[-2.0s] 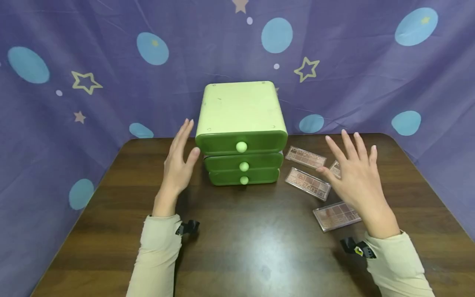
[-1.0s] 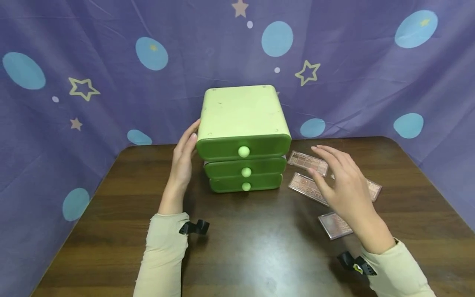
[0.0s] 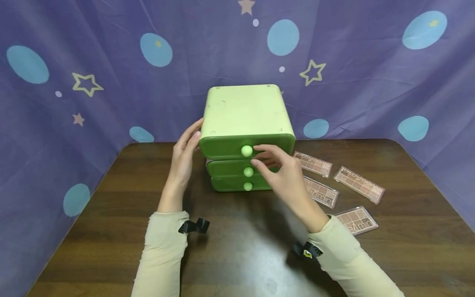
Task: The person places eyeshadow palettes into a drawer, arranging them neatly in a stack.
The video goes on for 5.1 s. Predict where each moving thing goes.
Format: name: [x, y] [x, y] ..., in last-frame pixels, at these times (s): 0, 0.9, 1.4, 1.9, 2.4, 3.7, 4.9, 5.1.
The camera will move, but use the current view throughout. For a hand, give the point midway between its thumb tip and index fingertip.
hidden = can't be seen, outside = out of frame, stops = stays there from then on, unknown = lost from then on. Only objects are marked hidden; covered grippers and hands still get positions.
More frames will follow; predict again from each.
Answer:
green top drawer with round knob: [247, 147] [247, 148] [248, 156] [248, 166] [248, 176] [251, 187] stops
right hand: [248, 155] [242, 154] [242, 164] [243, 178] [242, 189] [249, 203] [326, 223] [332, 223]

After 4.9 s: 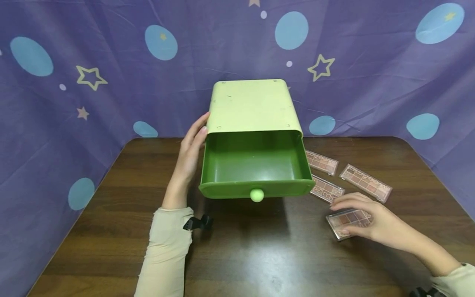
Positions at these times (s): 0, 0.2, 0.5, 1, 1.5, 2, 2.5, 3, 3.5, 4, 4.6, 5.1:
clear-cased eyeshadow palette: [353, 222] [353, 222] [354, 222] [354, 222] [355, 215] [356, 198] [352, 180] [324, 164] [290, 154] [263, 161] [255, 167] [254, 169]
right hand: [332, 222] [338, 222] [345, 226] [345, 225] [344, 215] [347, 201] [343, 184] [317, 168] [281, 160] [255, 165] [248, 169] [248, 169]

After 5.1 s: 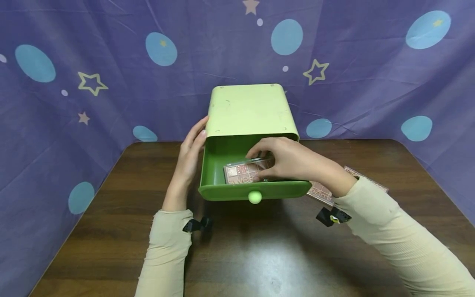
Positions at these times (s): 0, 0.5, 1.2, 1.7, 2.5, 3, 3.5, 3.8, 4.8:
clear-cased eyeshadow palette: [319, 193] [319, 193] [319, 193] [319, 193] [319, 193] [321, 191] [321, 192] [323, 188] [344, 182]
right hand: [246, 171] [269, 160] [320, 156] [334, 174] [323, 192] [319, 195] [318, 195] [321, 190] [347, 184]

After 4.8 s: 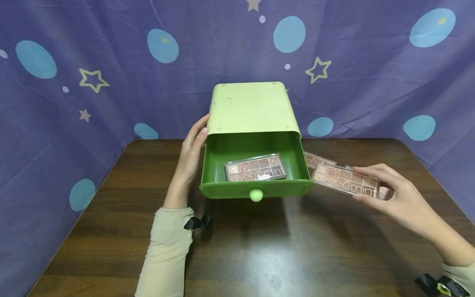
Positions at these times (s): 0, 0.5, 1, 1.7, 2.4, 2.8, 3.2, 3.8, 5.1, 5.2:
clear-cased eyeshadow palette: [346, 181] [357, 170] [345, 160] [294, 155] [265, 162] [260, 167] stops
right hand: [348, 183] [364, 175] [351, 163] [300, 159] [266, 163] [262, 167] [263, 168] [269, 163] [358, 175] [359, 177]

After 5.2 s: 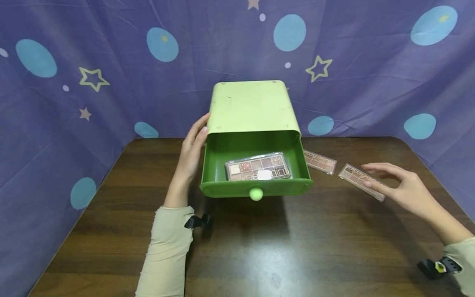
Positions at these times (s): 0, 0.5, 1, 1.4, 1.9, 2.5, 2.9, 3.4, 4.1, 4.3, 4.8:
clear-cased eyeshadow palette: [363, 181] [363, 181] [364, 182] [364, 182] [364, 182] [363, 174] [362, 169] [346, 167] [300, 160] [286, 158] [263, 163]
right hand: [359, 176] [363, 183] [364, 186] [362, 185] [364, 184] [364, 180] [366, 177] [354, 178] [307, 168] [293, 165] [267, 167]

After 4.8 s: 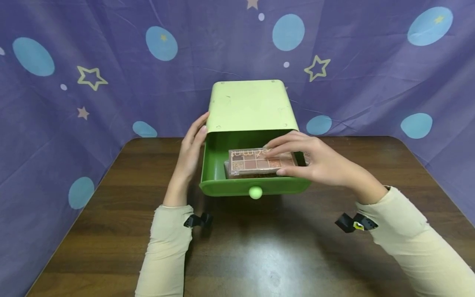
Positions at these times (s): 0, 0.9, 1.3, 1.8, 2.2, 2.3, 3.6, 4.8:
clear-cased eyeshadow palette: [317, 160] [317, 160] [317, 160] [317, 160] [317, 160] [317, 160] [316, 159] [327, 161]
right hand: [266, 165] [268, 157] [291, 149] [317, 149] [319, 153] [319, 153] [312, 163] [328, 168]

